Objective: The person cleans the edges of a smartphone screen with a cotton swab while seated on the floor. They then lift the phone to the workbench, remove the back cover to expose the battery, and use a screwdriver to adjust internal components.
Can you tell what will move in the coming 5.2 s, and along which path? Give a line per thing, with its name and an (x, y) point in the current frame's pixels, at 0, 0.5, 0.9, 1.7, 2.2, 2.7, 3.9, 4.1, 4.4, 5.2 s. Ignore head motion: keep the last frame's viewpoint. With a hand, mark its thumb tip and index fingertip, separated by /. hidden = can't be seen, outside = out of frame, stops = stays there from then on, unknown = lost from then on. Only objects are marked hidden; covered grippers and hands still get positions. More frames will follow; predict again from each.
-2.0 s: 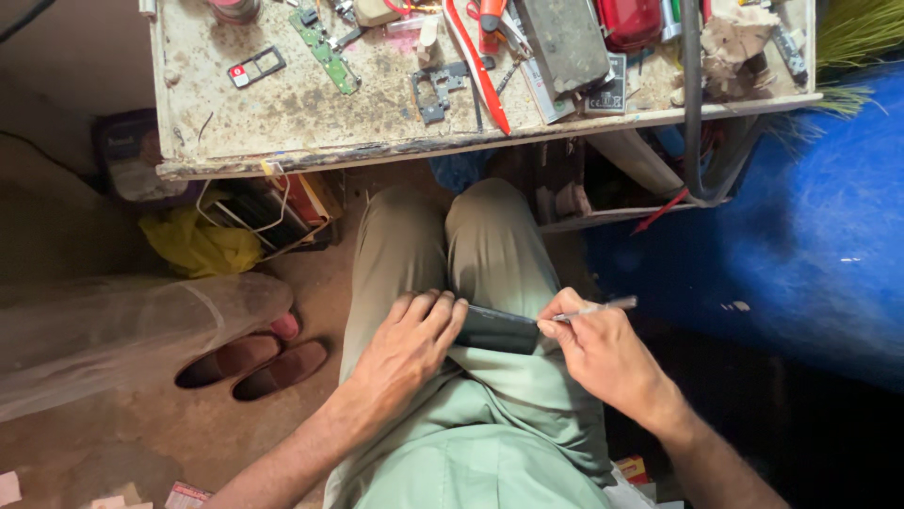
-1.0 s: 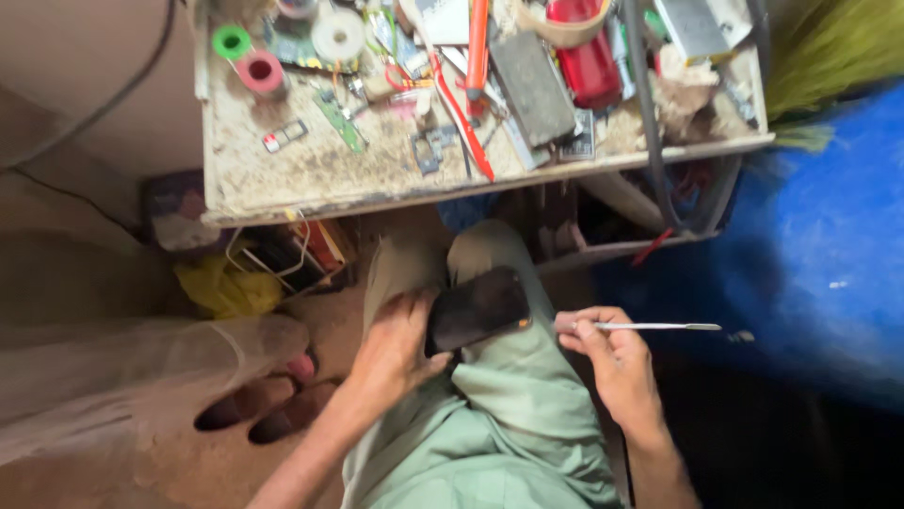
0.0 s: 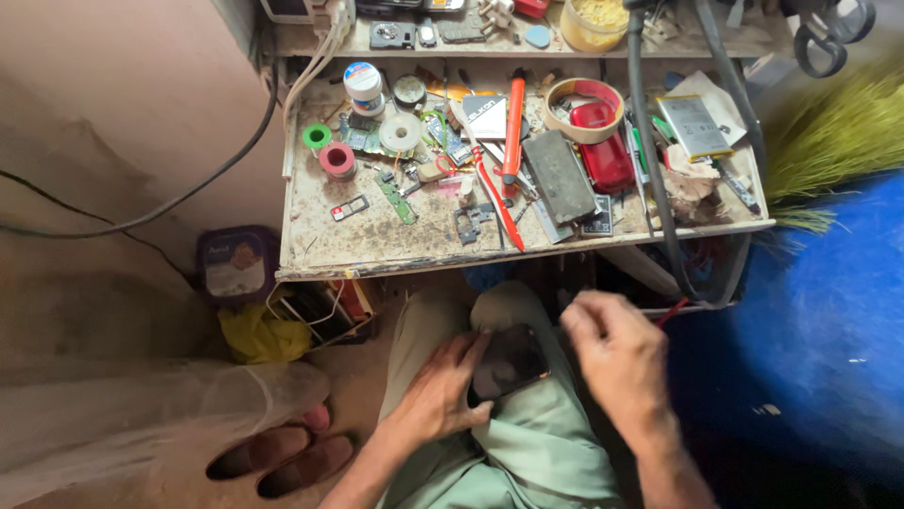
smartphone body with battery: (504, 363) (522, 279) (447, 183) (419, 136) (402, 151) (399, 166) (426, 195) (425, 203) (423, 212) (413, 218)
black phone back cover: hidden (561, 273) (491, 196) (507, 108) (528, 131) (517, 103) stops
left hand: (487, 412)/(485, 330) (530, 341)/(472, 237) (458, 209)/(428, 152) (380, 125)/(433, 106) (362, 140)/(423, 112) (381, 171)/(435, 132) (420, 169)/(395, 127) (396, 151)/(402, 155) (390, 147)/(402, 143) (418, 180)/(386, 141)
right hand: (573, 316)/(584, 303) (545, 320)/(519, 302) (508, 205)/(485, 207) (542, 116)/(516, 109) (554, 124)/(554, 106) (482, 201)/(497, 144) (475, 231)/(456, 211) (471, 240)/(455, 216) (471, 247)/(454, 224) (459, 260)/(448, 231)

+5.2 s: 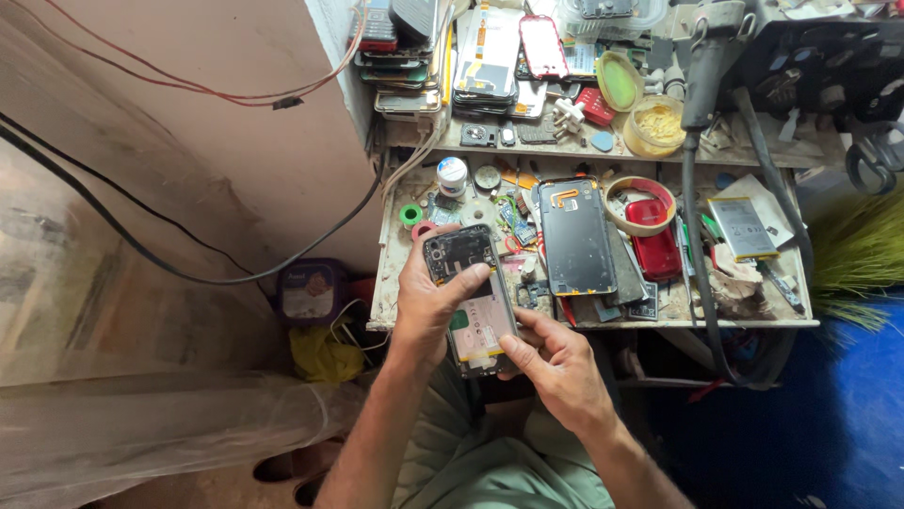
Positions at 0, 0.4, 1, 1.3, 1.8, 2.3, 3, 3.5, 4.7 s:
smartphone body with battery: (472, 300) (474, 305) (470, 325) (474, 328) (468, 298) (461, 305) (475, 317) (477, 325) (472, 340)
left hand: (481, 272)/(458, 233) (489, 295)/(440, 221) (458, 266)/(448, 251) (456, 278)/(440, 243) (483, 311)/(477, 254) (424, 295)/(515, 265) (444, 312)/(506, 298) (444, 314)/(513, 303) (439, 318)/(516, 309)
right hand: (507, 341)/(499, 310) (512, 344)/(501, 313) (513, 360)/(496, 332) (515, 356)/(495, 335) (517, 334)/(507, 330) (521, 311)/(518, 293) (497, 280)/(502, 268) (502, 271)/(506, 253) (497, 267)/(493, 263)

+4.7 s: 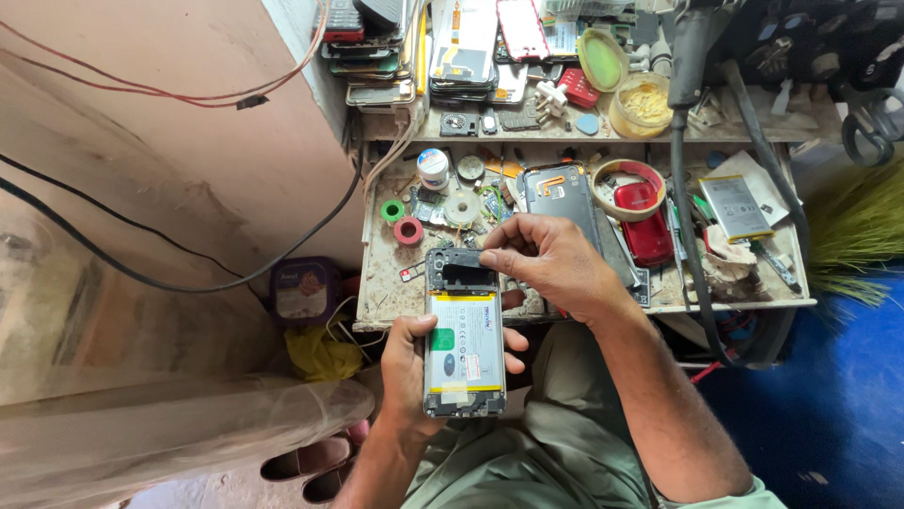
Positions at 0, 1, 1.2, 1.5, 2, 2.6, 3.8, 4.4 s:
smartphone body with battery: (465, 332) (464, 334) (461, 331) (459, 328) (465, 330) (468, 330) (464, 324) (447, 285)
left hand: (429, 312)/(509, 298) (429, 316)/(504, 303) (426, 312)/(502, 296) (423, 311)/(497, 296) (433, 315)/(499, 302) (437, 319)/(501, 302) (435, 324)/(494, 316) (486, 312)/(424, 239)
right hand: (487, 257)/(484, 252) (485, 257)/(482, 252) (485, 256)/(480, 250) (488, 267)/(480, 250) (484, 281)/(481, 269) (485, 274)/(484, 267) (482, 317)/(482, 297) (495, 318)/(475, 305)

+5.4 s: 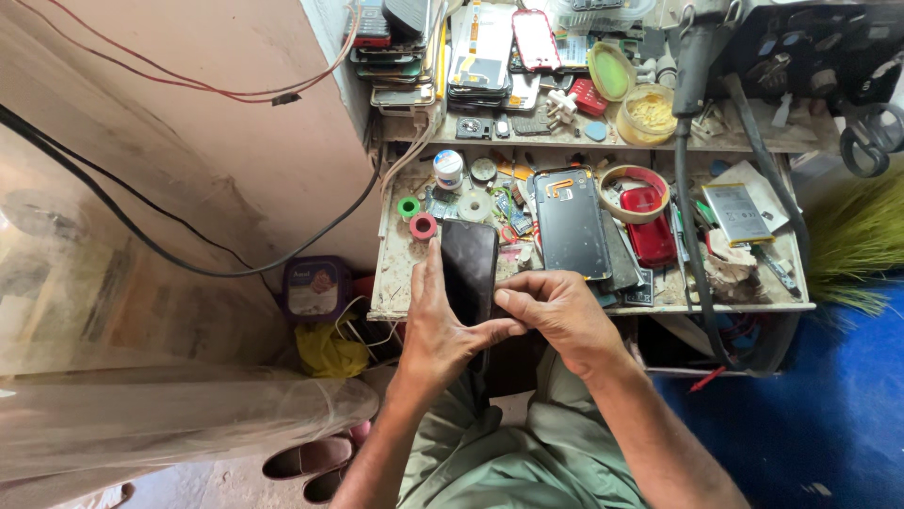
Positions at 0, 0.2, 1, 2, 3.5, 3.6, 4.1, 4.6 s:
smartphone body with battery: (468, 280) (470, 280) (471, 279) (476, 279) (459, 306) (462, 308) (474, 317) (450, 301)
left hand: (520, 332)/(428, 234) (522, 330)/(427, 233) (526, 331)/(427, 234) (515, 327)/(427, 229) (417, 285)/(484, 275) (415, 283)/(484, 277) (440, 295)/(509, 282) (449, 314)/(474, 268)
right hand: (504, 297)/(496, 295) (507, 295)/(498, 293) (510, 299)/(499, 294) (511, 300)/(503, 294) (508, 331)/(515, 310) (509, 329)/(518, 308) (525, 352)/(533, 335) (559, 390)/(565, 371)

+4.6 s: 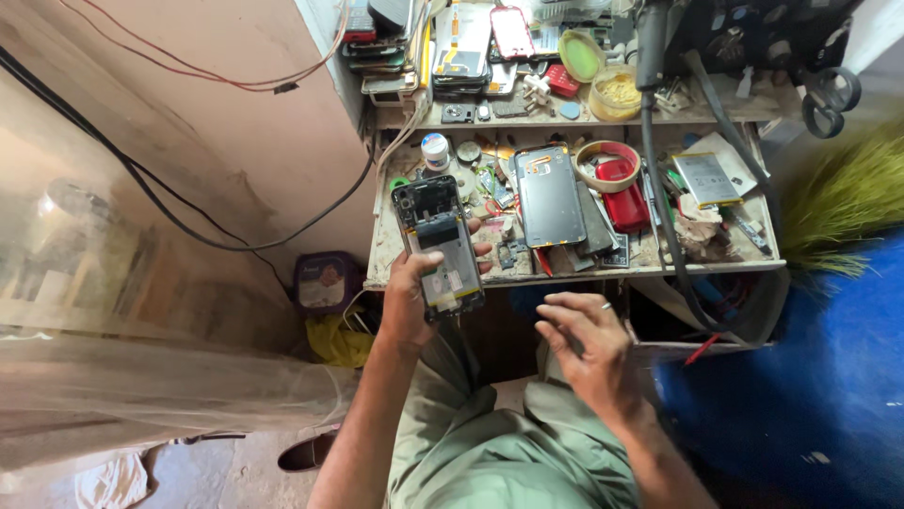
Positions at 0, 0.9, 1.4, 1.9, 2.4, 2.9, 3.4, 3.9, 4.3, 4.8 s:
smartphone body with battery: (438, 247) (449, 360) (460, 369) (441, 353) (454, 324) (445, 333) (455, 329) (456, 330) (436, 270) (437, 268)
left hand: (437, 256)/(460, 219) (435, 356)/(461, 362) (445, 361)/(475, 368) (447, 358)/(450, 346) (461, 327)/(467, 297) (429, 316)/(459, 310) (446, 312)/(468, 300) (447, 312)/(470, 299) (430, 254)/(446, 243) (431, 252)/(444, 239)
right hand: (541, 325)/(546, 307) (477, 383)/(469, 348) (476, 388)/(479, 358) (496, 381)/(488, 361) (496, 385)/(490, 369) (655, 259)/(656, 249) (655, 245)/(661, 237) (655, 243)/(662, 234) (665, 240)/(671, 232) (661, 235)/(661, 219)

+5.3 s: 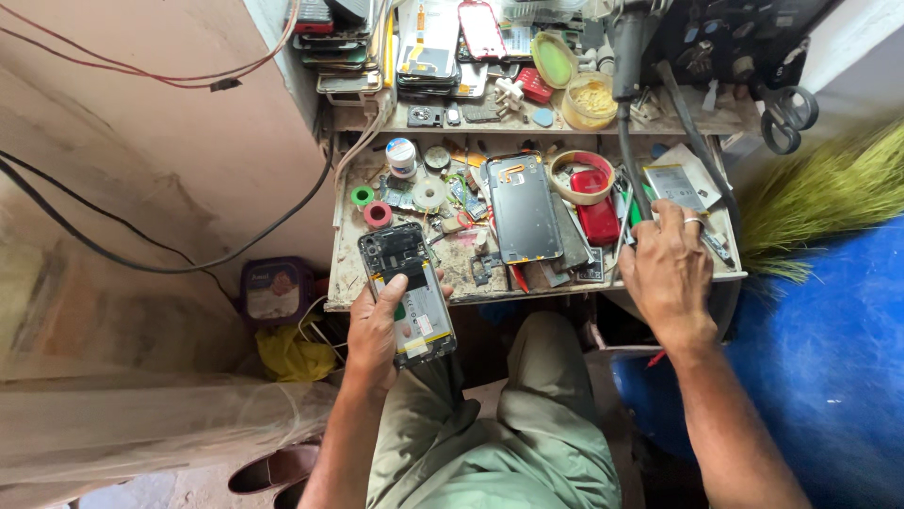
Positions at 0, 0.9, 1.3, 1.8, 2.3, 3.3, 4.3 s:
thin metal pry tool: (621, 238) (594, 248) stops
small gray screwdriver: (629, 205) (623, 201) (653, 198) (621, 212) (480, 264) (441, 268) (441, 269)
left hand: (399, 276)/(418, 263) (400, 279)/(417, 269) (398, 278)/(420, 270) (399, 281)/(419, 270) (410, 288)/(426, 272) stops
right hand: (624, 250)/(635, 235) (623, 234)/(618, 220) (659, 185)/(673, 179) (629, 201)/(647, 201) (490, 266)/(489, 252) (453, 271)/(451, 257) (449, 275)/(449, 260)

